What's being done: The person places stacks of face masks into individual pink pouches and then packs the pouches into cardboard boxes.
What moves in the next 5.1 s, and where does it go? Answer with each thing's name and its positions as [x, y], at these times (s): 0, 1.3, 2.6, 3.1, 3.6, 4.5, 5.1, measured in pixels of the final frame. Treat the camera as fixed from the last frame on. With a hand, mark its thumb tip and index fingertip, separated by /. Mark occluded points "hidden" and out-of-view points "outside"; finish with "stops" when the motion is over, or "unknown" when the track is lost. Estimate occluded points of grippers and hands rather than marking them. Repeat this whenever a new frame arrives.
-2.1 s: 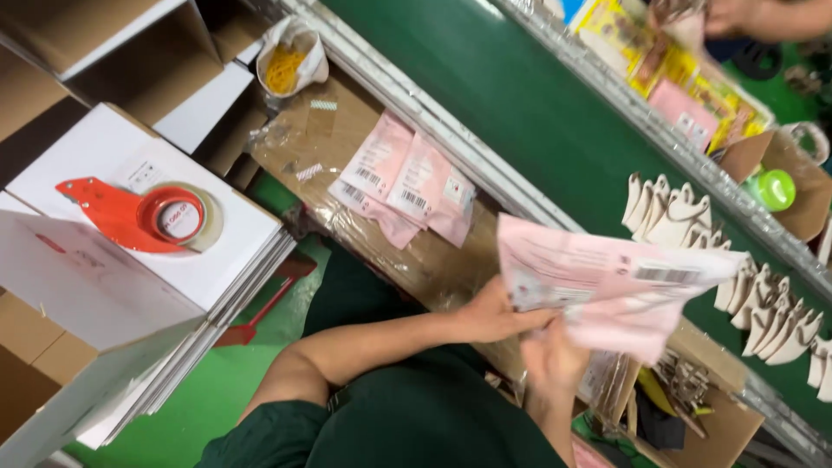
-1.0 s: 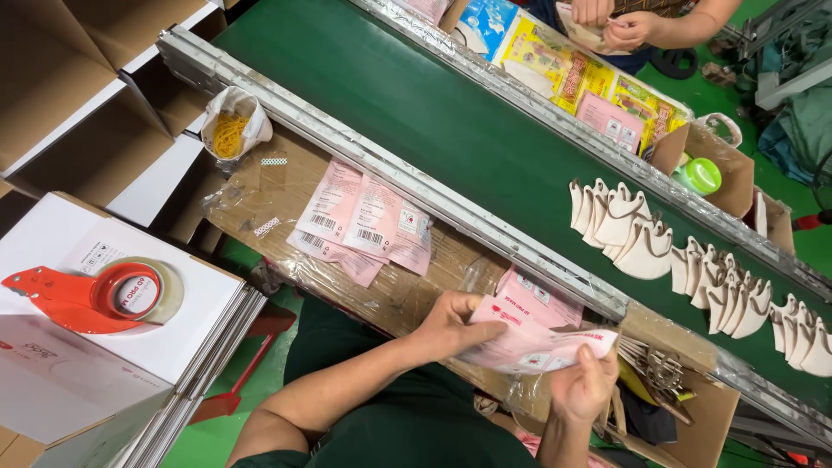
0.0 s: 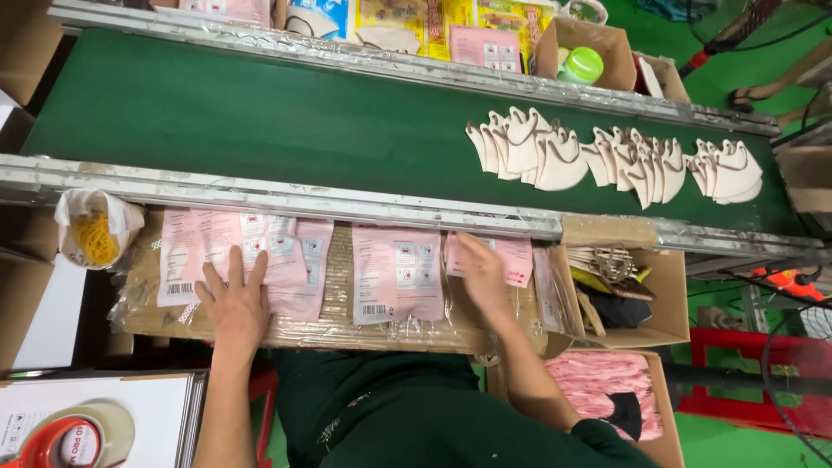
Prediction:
pink mask pouch: [501, 257] [501, 257] [501, 257] [501, 257] [492, 254] [441, 247] [403, 261]
stack of beige face masks: [526, 148] [479, 206] [416, 310] [465, 335] [540, 295] [475, 313] hidden
left hand: [260, 285]/[264, 252] [411, 296]/[424, 278] [408, 311]/[404, 291] [454, 305]/[461, 297] [466, 259]/[465, 252] [432, 334]/[427, 327] [426, 309]/[409, 275]
right hand: [466, 247]/[467, 233] [482, 221]/[494, 192] [417, 310]/[425, 268] [468, 321]/[464, 287] [552, 292]/[549, 285] [477, 276]/[474, 260] [443, 281]/[440, 256]

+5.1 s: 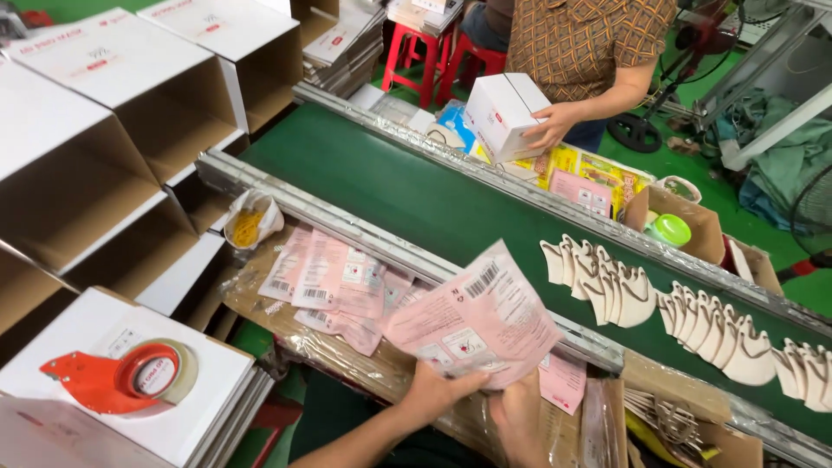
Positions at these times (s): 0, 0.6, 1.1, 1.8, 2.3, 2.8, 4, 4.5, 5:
pink mask pouch: [407, 302] [407, 302] [407, 302] [407, 302] [407, 302] hidden [396, 363] [395, 348] [394, 332]
bunch of pink mask pouches: [335, 286] [335, 286] [335, 286] [328, 277] [343, 283] [366, 301] outside outside [116, 461]
pink mask pouch: [474, 322] [493, 358] [493, 378] [475, 359] [463, 350] [440, 344] [461, 380] [453, 378] [444, 375]
left hand: [481, 373]/[475, 338] [487, 428]/[483, 383] [452, 376]/[457, 367] [324, 253]/[278, 238] [326, 254]/[314, 245] [349, 293]/[343, 289] outside outside [92, 443]/[1, 458]
right hand: [497, 365]/[500, 341] [527, 388]/[514, 370] [541, 387]/[547, 367] [492, 376]/[495, 358] [479, 367]/[482, 354] [466, 343]/[461, 333] [481, 376]/[469, 353] unknown

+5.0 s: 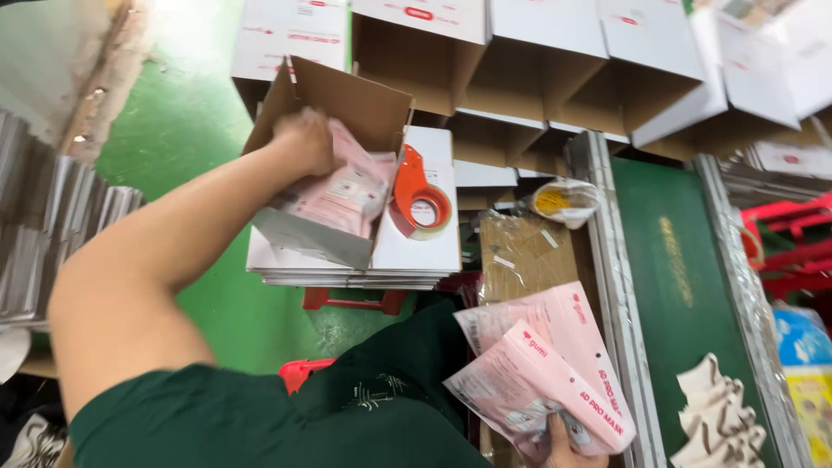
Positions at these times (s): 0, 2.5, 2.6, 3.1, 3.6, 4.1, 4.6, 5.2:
stack of beige face masks: [718, 419] [718, 419] [718, 419] outside [627, 370] [573, 384] [551, 378] outside
left hand: [345, 163]/[316, 123] [653, 249]/[657, 228] [690, 272]/[680, 251] [785, 380]/[778, 368] [570, 354]/[600, 352] [532, 365]/[561, 351] [518, 377]/[560, 368] outside

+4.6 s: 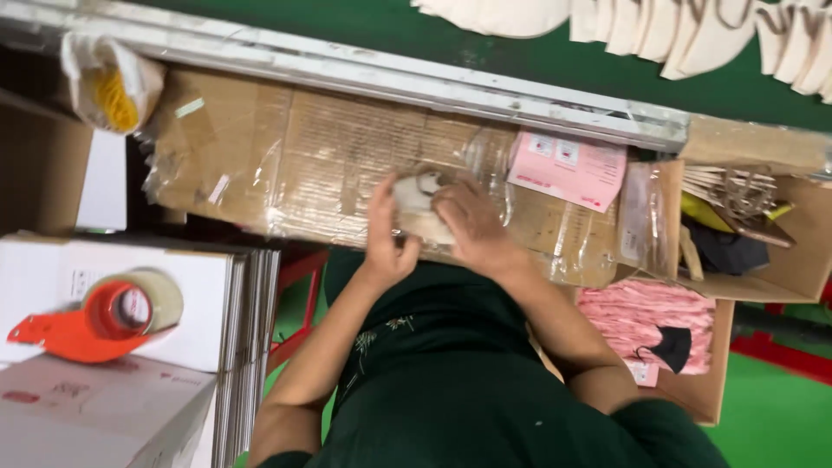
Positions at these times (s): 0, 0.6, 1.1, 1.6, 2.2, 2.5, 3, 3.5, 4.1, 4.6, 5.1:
stack of beige face masks: [420, 205] [676, 367] [608, 250] [565, 249] hidden hidden hidden hidden hidden hidden hidden
stack of beige face masks: [663, 32] [663, 32] [663, 32] [663, 32] [663, 32] [663, 32] [663, 32] [663, 32] [663, 32] [663, 32] outside
pink mask pouch: [567, 169] [589, 176] [604, 160] [498, 172] [444, 157] [441, 129] [483, 222] [481, 248] [439, 214] [314, 157] [314, 157]
left hand: [417, 225]/[414, 186] [549, 194]/[556, 182] [554, 194]/[565, 181] [515, 261]/[527, 242] [458, 229]/[453, 214] [474, 225]/[467, 203] [491, 270]/[471, 238] [436, 229]/[428, 234] [400, 190]/[400, 181] outside [528, 83]/outside
right hand: [443, 214]/[433, 202] [593, 269]/[582, 252] [629, 242]/[615, 227] [561, 217]/[565, 187] [508, 238]/[503, 205] [498, 246]/[495, 213] [514, 236]/[505, 226] [556, 207]/[551, 197] [539, 200]/[537, 186] [620, 97]/[674, 47] [527, 52]/outside

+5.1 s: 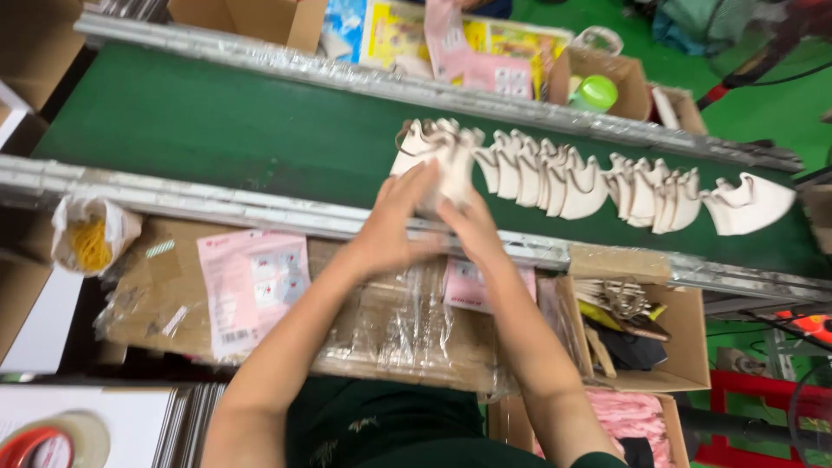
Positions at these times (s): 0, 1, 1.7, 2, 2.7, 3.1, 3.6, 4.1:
stack of beige face masks: [435, 159] [407, 311] [555, 368] [554, 340] [502, 348] [448, 335] hidden hidden
pink mask pouch: [484, 286] [484, 286] [491, 281] [508, 286] [427, 325] [379, 292] [404, 277] [437, 345]
left hand: [437, 226]/[434, 167] [401, 333]/[391, 301] [477, 306]/[485, 277] [480, 286]/[492, 267] [457, 372]/[467, 357] [416, 322]/[414, 305] [421, 319]/[412, 292] [439, 374]/[421, 341]
right hand: [437, 204]/[440, 171] [417, 329]/[419, 304] [564, 357]/[557, 344] [584, 336]/[572, 319] [508, 314]/[510, 293] [466, 317]/[465, 285] [447, 349]/[442, 327] [439, 360]/[442, 326]

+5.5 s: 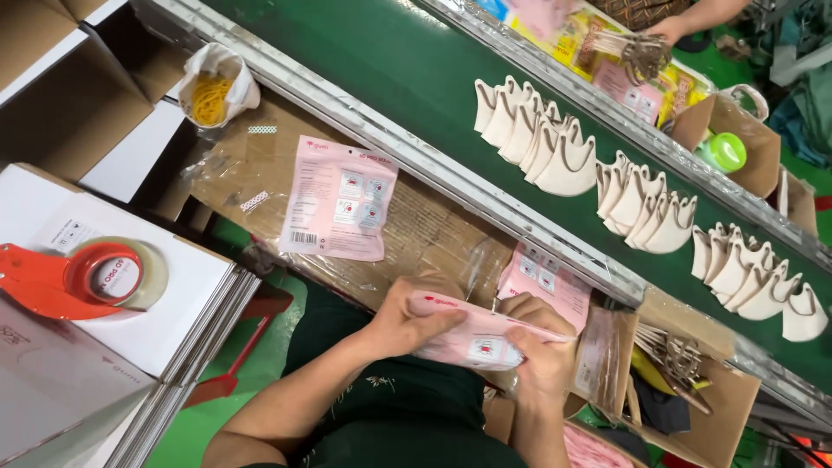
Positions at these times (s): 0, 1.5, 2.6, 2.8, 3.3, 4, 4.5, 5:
stack of beige face masks: [537, 134] [497, 210] [478, 312] [530, 367] [608, 365] [567, 352] [495, 319] hidden
pink mask pouch: [484, 333] [319, 194] stops
pink mask pouch: [546, 283] [546, 283] [546, 283] [546, 283] [569, 293] [524, 280] [483, 216] [498, 241]
left hand: [461, 321]/[460, 316] [448, 262]/[473, 248] [445, 305]/[461, 291] [510, 322]/[504, 324] [529, 304]/[531, 298] [509, 354]/[513, 343] [470, 291]/[473, 279] [487, 304]/[488, 287]
right hand: [510, 331]/[514, 332] [503, 229]/[514, 199] [463, 316]/[476, 274] [532, 361]/[526, 339] [623, 378]/[621, 363] [564, 319]/[577, 304] [515, 307]/[517, 285] [494, 329]/[492, 298]

